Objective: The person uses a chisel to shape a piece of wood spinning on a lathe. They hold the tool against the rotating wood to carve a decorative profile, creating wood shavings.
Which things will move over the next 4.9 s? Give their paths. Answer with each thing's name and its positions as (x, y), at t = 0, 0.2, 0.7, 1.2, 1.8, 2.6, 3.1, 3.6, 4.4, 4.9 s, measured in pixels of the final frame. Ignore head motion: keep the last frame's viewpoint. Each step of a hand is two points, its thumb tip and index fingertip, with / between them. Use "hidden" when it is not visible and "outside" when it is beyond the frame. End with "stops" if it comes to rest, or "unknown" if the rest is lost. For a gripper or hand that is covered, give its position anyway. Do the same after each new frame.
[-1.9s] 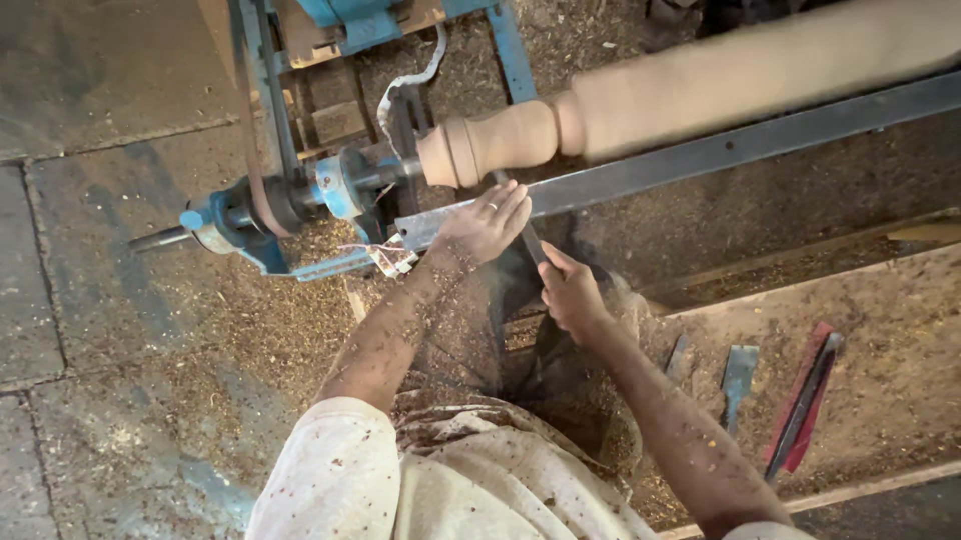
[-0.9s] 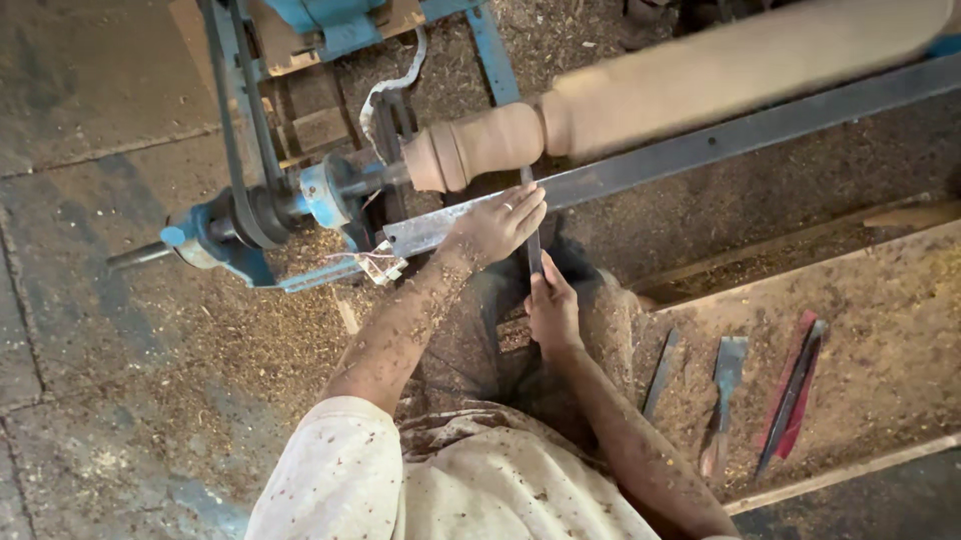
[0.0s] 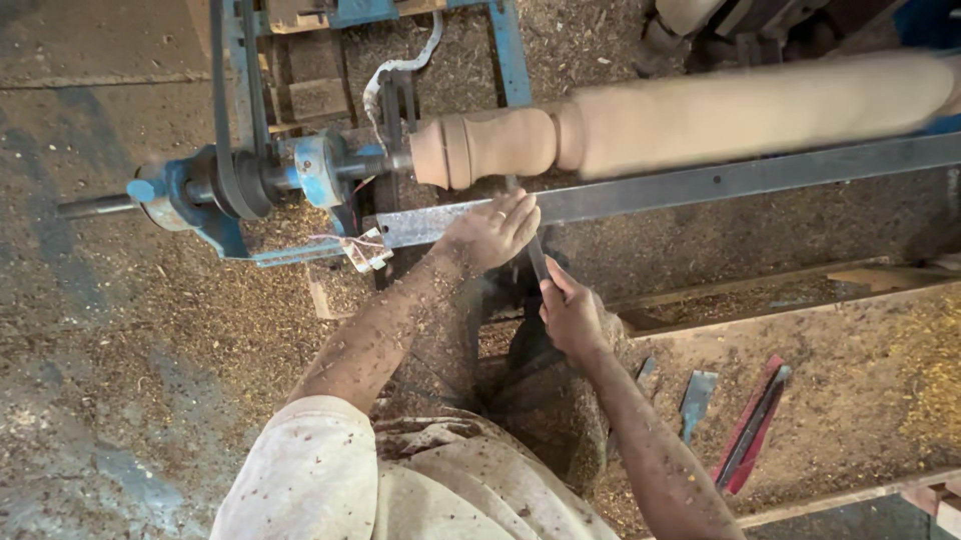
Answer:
right hand: (542, 283)/(538, 259) (544, 282)/(539, 258) (549, 274)/(539, 252) (551, 269)/(542, 247) (521, 296)/(528, 270) (539, 290)/(537, 266) (522, 294)/(528, 268) (529, 295)/(535, 268) (553, 283)/(547, 255) (563, 276)/(556, 251)

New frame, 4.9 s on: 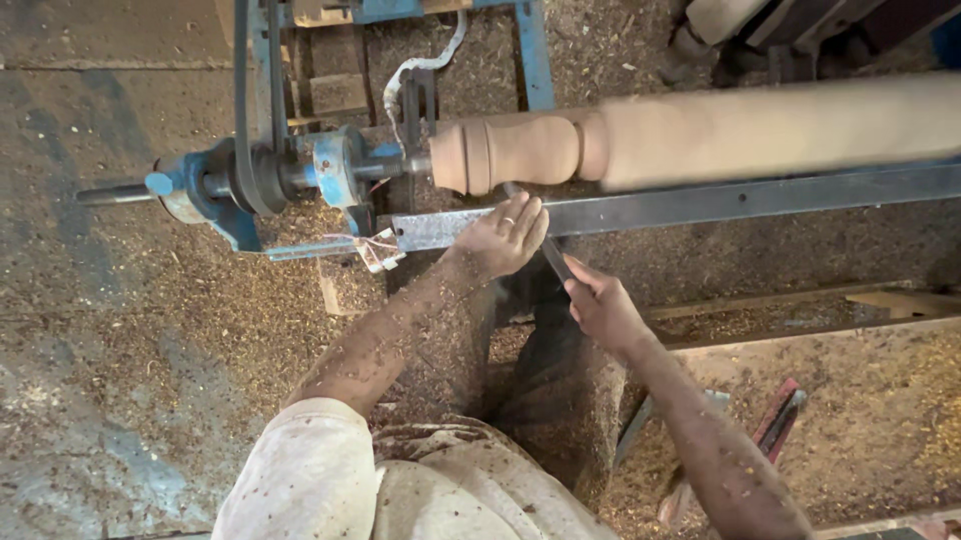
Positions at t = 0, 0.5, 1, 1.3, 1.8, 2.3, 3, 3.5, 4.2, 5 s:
dark steel turning chisel: (557, 261) (563, 258) (568, 252) (574, 250) (583, 288) (564, 273) (561, 270) (538, 272) (499, 270) (497, 264)
left hand: (532, 235)/(541, 210) (531, 233)/(540, 206) (536, 235)/(540, 206) (545, 238)/(539, 204) (516, 175)/(498, 116) (539, 248)/(578, 233) (540, 245)/(559, 224) (536, 241)/(550, 223) (466, 241)/(492, 212) (466, 239)/(483, 208)
right hand: (566, 283)/(561, 258) (573, 276)/(558, 252) (581, 269)/(569, 245) (585, 262)/(570, 240) (582, 323)/(580, 298) (560, 304)/(564, 276) (567, 305)/(565, 272) (533, 303)/(539, 275) (502, 303)/(506, 273) (506, 297)/(506, 266)

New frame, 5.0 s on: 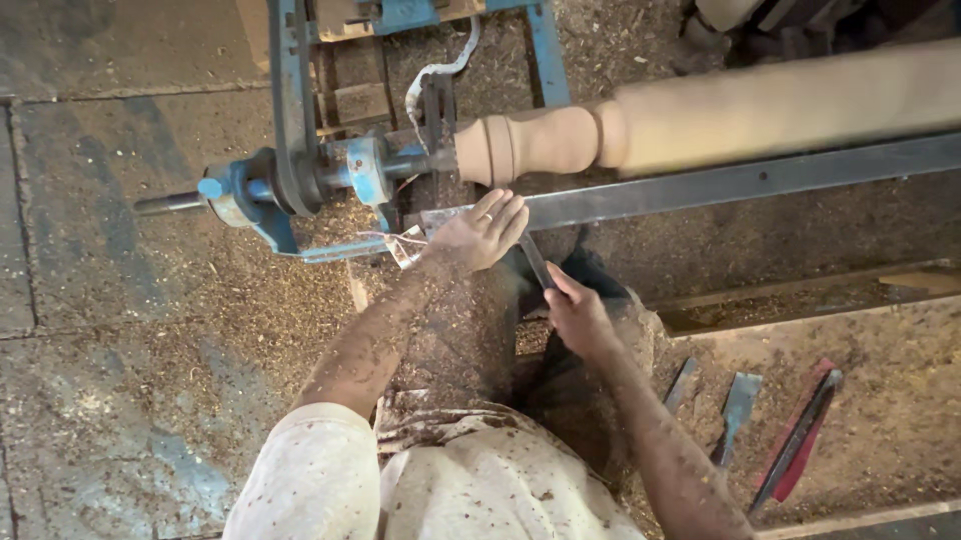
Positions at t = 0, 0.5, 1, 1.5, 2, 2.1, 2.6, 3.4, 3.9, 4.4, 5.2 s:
dark steel turning chisel: (536, 261) (528, 263) (526, 263) (518, 268) (525, 263) (527, 263) (522, 264) (527, 260) (517, 265) (646, 365) (656, 406)
left hand: (505, 239)/(521, 207) (502, 239)/(524, 206) (501, 240)/(526, 207) (499, 240)/(522, 213) (501, 239)/(518, 208) (499, 238)/(518, 208) (498, 236)/(514, 206) (500, 234)/(515, 204) (498, 237)/(513, 206) (580, 311)/(580, 288) (630, 362)/(625, 324)
right hand: (547, 293)/(545, 263) (534, 296)/(534, 269) (529, 294)/(528, 269) (518, 299)/(519, 273) (528, 293)/(527, 267) (529, 292)/(526, 264) (523, 288)/(521, 262) (532, 288)/(527, 261) (515, 289)/(516, 263) (643, 416)/(649, 394) (654, 443)/(655, 433)

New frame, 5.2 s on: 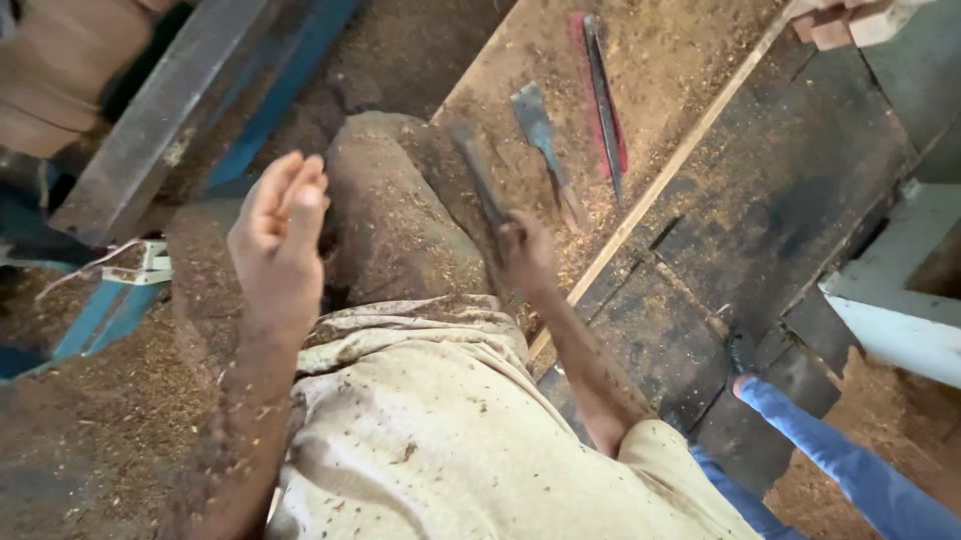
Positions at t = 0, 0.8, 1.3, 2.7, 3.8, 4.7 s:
dark steel turning chisel: (488, 198) (570, 128) stops
flat steel turning chisel: hidden (515, 186) (201, 249) (182, 233) (184, 229) (193, 228)
left hand: (309, 193)/(295, 159) (105, 300)/(68, 288) (144, 240)/(157, 191) (124, 220)/(95, 178) (126, 205)/(103, 171) (123, 207)/(99, 171)
right hand: (507, 229)/(504, 220) (522, 216)/(521, 228) (246, 284)/(240, 267) (238, 271)/(234, 238) (236, 267)/(234, 233) (243, 259)/(236, 227)

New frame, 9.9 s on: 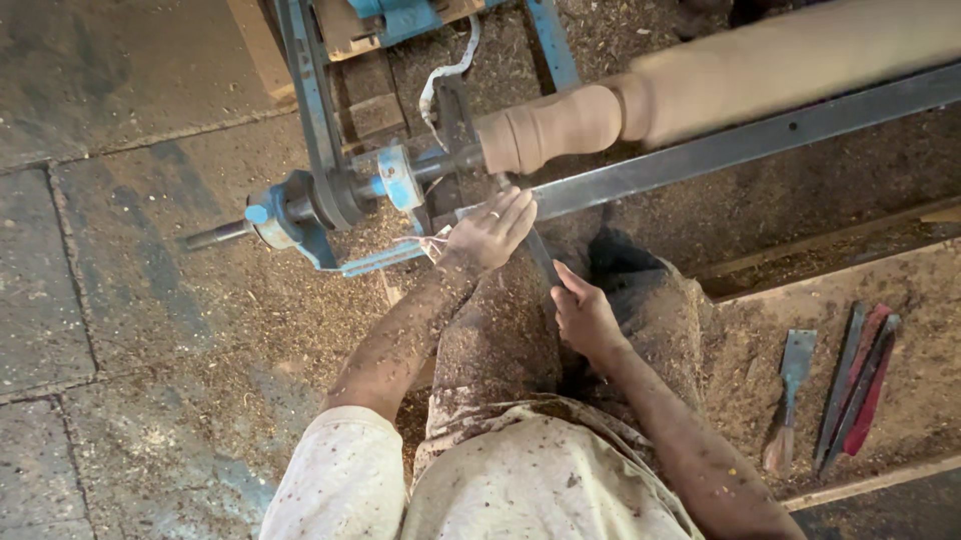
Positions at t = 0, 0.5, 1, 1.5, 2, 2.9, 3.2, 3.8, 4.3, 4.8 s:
flat steel turning chisel: (542, 260) (549, 259) (549, 255) (564, 261) (668, 294) (577, 274) (575, 272) (577, 270) (627, 278) (694, 366)
left hand: (518, 230)/(531, 203) (519, 227)/(530, 200) (521, 224)/(527, 198) (542, 234)/(564, 211) (682, 298)/(673, 283) (547, 238)/(568, 208) (546, 234)/(566, 207) (547, 236)/(565, 208) (628, 285)/(624, 272) (592, 276)/(587, 251)
right hand: (552, 295)/(548, 266) (562, 289)/(556, 264) (563, 281)/(551, 255) (578, 306)/(577, 276) (703, 298)/(702, 263) (597, 314)/(589, 280) (597, 314)/(592, 280) (599, 313)/(588, 279) (665, 317)/(645, 272) (700, 419)/(704, 421)

